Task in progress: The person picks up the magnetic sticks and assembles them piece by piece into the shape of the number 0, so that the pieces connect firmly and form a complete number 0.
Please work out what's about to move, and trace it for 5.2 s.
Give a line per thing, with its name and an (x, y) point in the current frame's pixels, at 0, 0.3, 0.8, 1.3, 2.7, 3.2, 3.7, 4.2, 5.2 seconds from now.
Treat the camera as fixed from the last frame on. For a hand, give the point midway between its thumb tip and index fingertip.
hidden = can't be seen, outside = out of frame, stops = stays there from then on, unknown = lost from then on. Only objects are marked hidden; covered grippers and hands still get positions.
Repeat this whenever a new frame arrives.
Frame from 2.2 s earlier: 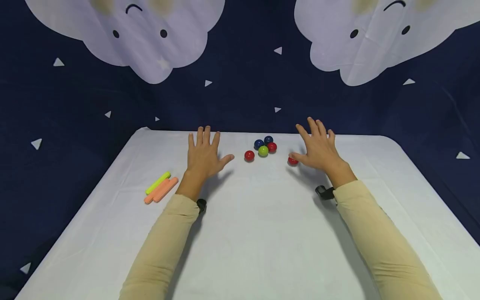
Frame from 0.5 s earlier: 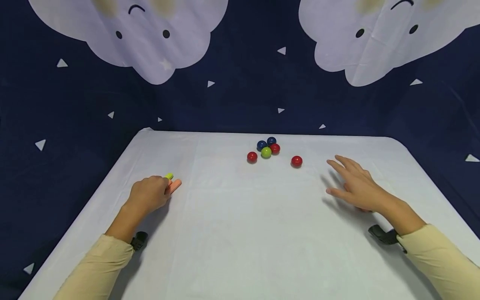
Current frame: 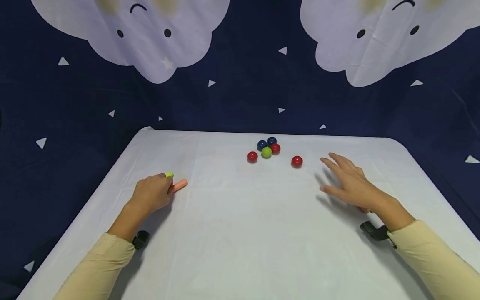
salmon pink magnetic stick: (175, 188) (183, 186) (205, 179) (226, 175) (268, 172) (267, 172) (266, 168) stops
red magnetic ball: (297, 161) (297, 161) (297, 161) (297, 161) (297, 163) (291, 163) (289, 164) stops
left hand: (170, 193) (178, 189) (202, 181) (225, 175) (267, 172) (267, 172) (265, 168) stops
right hand: (322, 174) (320, 175) (318, 177) (314, 173) (297, 162) (292, 164) (290, 164) (289, 165) (287, 166)

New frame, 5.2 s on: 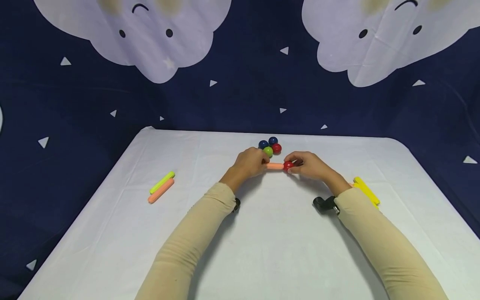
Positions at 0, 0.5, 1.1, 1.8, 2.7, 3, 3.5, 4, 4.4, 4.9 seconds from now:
red magnetic ball: (254, 156) (254, 156) (254, 156) (253, 156) (232, 156) (231, 156) (240, 159) (246, 159) stops
left hand: (269, 165) (253, 155) (236, 152) (256, 155) (235, 156) (233, 156) (243, 159) (248, 160) stops

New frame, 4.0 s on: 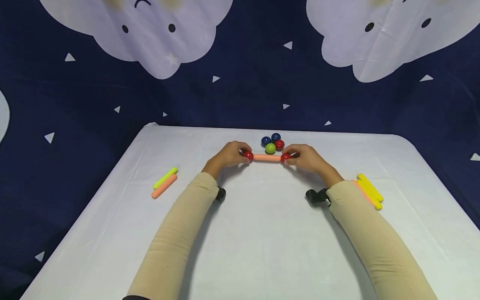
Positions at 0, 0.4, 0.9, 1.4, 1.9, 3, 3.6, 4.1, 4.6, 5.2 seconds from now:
salmon pink magnetic stick: (164, 186) (164, 186) (164, 186) (164, 186) (164, 186) (164, 186) (166, 189) (169, 192) (183, 191) (211, 181)

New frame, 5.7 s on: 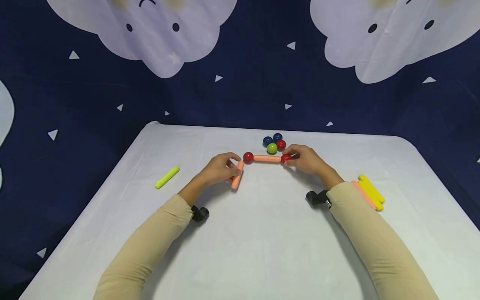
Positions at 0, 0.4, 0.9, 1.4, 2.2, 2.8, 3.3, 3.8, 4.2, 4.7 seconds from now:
salmon pink magnetic stick: (238, 175) (246, 173) stops
left hand: (241, 168) (249, 165) (248, 164) (248, 166) (243, 162) (251, 157) stops
right hand: (284, 160) (285, 159) (285, 160) (285, 159) (285, 160) (285, 159) (286, 158) (286, 157) (287, 152) (288, 143)

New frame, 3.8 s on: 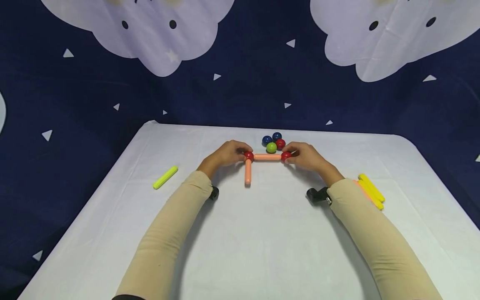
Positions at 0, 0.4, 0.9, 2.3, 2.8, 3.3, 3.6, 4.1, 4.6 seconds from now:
red magnetic ball: (281, 144) (281, 144) (281, 145) (295, 150) (293, 162) (262, 194) (251, 193) (249, 189) (246, 187)
right hand: (285, 157) (286, 152) (287, 142) (295, 149) (292, 163) (263, 195) (251, 194) (249, 190) (249, 190)

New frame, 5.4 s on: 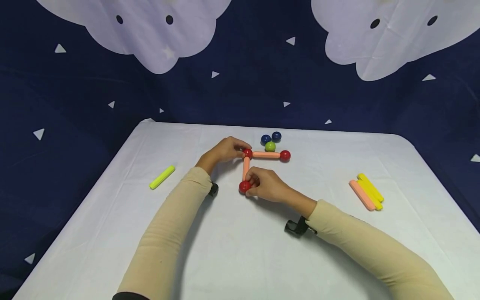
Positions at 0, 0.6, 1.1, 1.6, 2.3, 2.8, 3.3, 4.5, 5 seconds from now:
lime green magnetic stick: (162, 178) (162, 178) (162, 178) (162, 178) (162, 178) (163, 178) (164, 181) (189, 184) (219, 203)
left hand: (248, 152) (249, 152) (248, 151) (220, 150) (164, 164) (166, 173) (170, 173) (196, 176) (225, 193)
right hand: (247, 189) (255, 184) (260, 161) (249, 151) stops

